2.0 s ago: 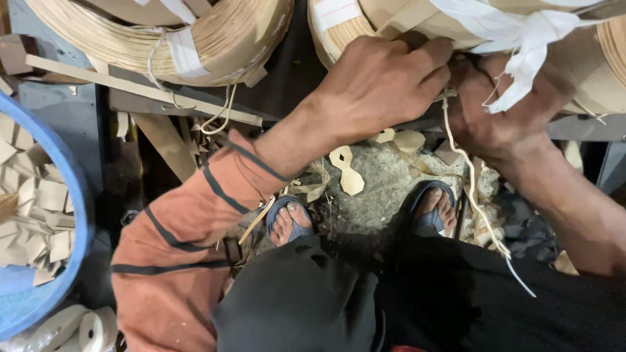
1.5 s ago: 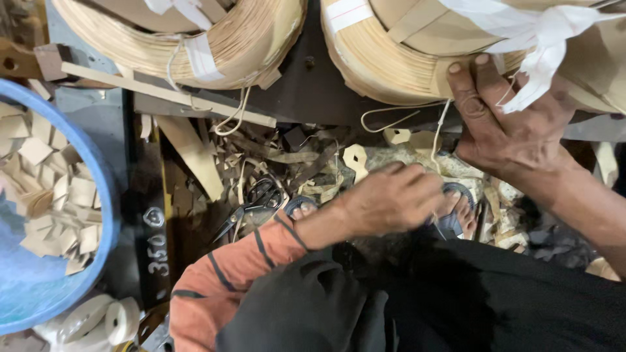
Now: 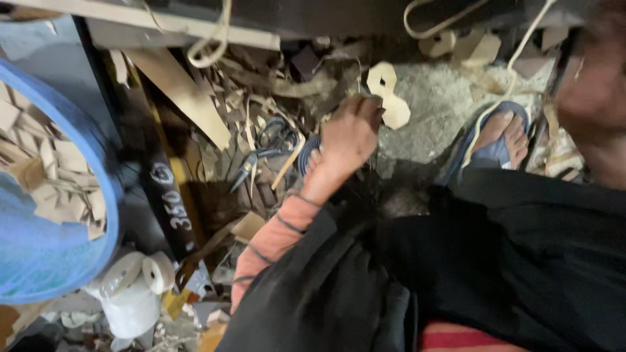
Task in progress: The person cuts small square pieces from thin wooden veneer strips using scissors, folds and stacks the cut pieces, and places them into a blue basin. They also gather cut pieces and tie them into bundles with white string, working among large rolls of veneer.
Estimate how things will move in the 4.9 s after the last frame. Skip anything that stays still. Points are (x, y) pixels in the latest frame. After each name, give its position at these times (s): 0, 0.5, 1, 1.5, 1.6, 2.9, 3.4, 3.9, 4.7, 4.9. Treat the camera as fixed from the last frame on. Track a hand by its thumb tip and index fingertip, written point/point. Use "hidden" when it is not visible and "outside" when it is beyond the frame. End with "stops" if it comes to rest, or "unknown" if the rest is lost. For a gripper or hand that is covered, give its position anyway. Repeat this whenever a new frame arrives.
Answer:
figure-eight tan cutout: (387, 95) (462, 110) (531, 125) outside outside outside outside outside outside outside
left hand: (379, 116)/(376, 105) (399, 118)/(409, 98) (494, 148)/(481, 138) outside outside outside outside outside outside outside
right hand: (576, 34)/outside (457, 142)/(461, 113) (492, 117)/(491, 107) outside outside outside outside outside outside outside

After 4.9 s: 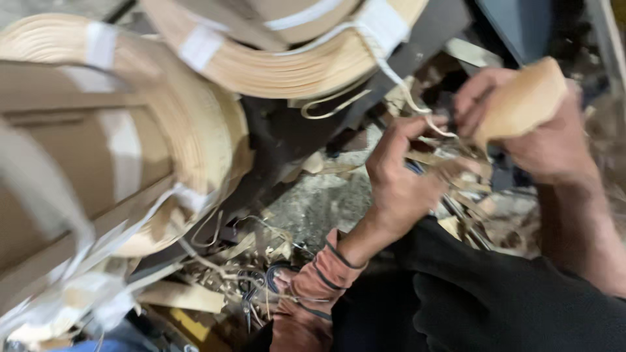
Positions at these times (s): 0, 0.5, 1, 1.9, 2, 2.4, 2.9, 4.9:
figure-eight tan cutout: (514, 106) (461, 50) (400, 26) (377, 25) (384, 22) outside outside hidden
white kinked string: (430, 122) (406, 131) (406, 131) (406, 131) (406, 131) (406, 131) (406, 131) hidden
left hand: (462, 164)/(431, 128) (406, 112)/(397, 93) (385, 76)/(376, 83) (348, 68)/(348, 53) (352, 68)/(354, 37) (372, 17)/outside (375, 22)/outside (240, 257)/(230, 250)
right hand: (487, 139)/(474, 124) (445, 69)/(442, 67) outside (388, 21)/(378, 7) (381, 4)/outside outside (396, 16)/outside unknown

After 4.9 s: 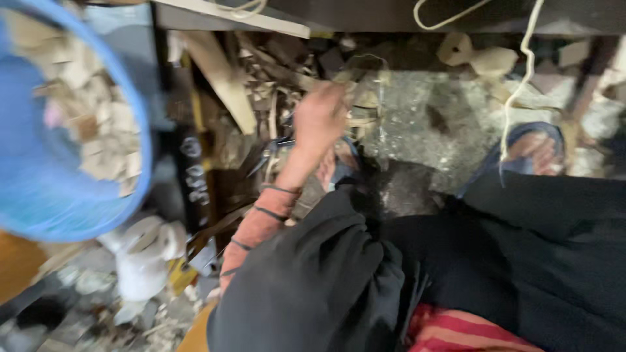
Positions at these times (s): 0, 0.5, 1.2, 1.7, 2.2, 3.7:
figure-eight tan cutout: hidden hidden (298, 89) (284, 69) (323, 38) (367, 94)
white bent string: hidden outside outside (220, 2) (243, 44) (288, 42)
left hand: (348, 97)/(351, 80) (454, 57)/(462, 45) (270, 85)/(260, 72) (213, 58)/(213, 43) (228, 146)/(247, 149) (325, 72)/(320, 67)

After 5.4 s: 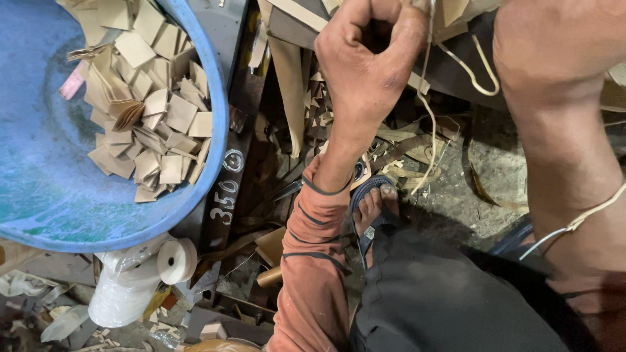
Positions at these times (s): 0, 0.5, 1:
left hand: outside/(403, 34) outside/(405, 7) outside/(409, 15)

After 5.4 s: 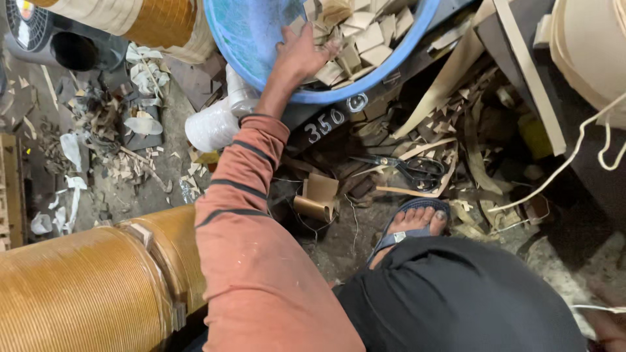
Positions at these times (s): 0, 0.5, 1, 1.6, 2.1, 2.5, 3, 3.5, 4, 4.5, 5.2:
bunch of small tan squares: hidden hidden hidden (355, 21) (391, 165) (519, 300) (515, 282) (541, 312) stops
right hand: (586, 305)/(591, 285) (578, 345)/(576, 322) (546, 344)/(539, 331) (526, 327)/(519, 312) (537, 327)/(536, 302) (544, 316)/(548, 310) (537, 338)/(552, 332) (545, 325)/(566, 331) (534, 328)/(564, 324) (548, 329)/(586, 320) (540, 329)/(573, 317)

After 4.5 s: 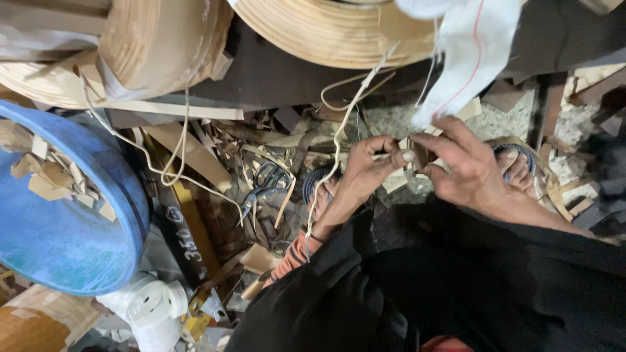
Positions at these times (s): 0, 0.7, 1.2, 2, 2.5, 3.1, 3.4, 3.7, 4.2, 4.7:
bunch of small tan squares: (413, 154) (409, 158) (434, 146) (424, 139) (428, 139) (430, 149) (429, 150) (435, 149) (423, 205) outside
left hand: (411, 157)/(398, 164) (423, 173)/(410, 162) (408, 143)/(418, 131) (414, 136)/(405, 142) (420, 151)/(418, 146) (436, 164)/(419, 158) (436, 161)/(415, 158) (437, 163)/(420, 162) (410, 213)/(403, 192) (412, 163)/(412, 151)
right hand: (424, 162)/(416, 136) (424, 167)/(416, 140) (426, 157)/(436, 126) (432, 157)/(435, 121) (436, 151)/(427, 125) (437, 153)/(421, 130) (425, 161)/(423, 134) (422, 164)/(423, 135) (445, 212)/(425, 192) (541, 9)/(545, 8)

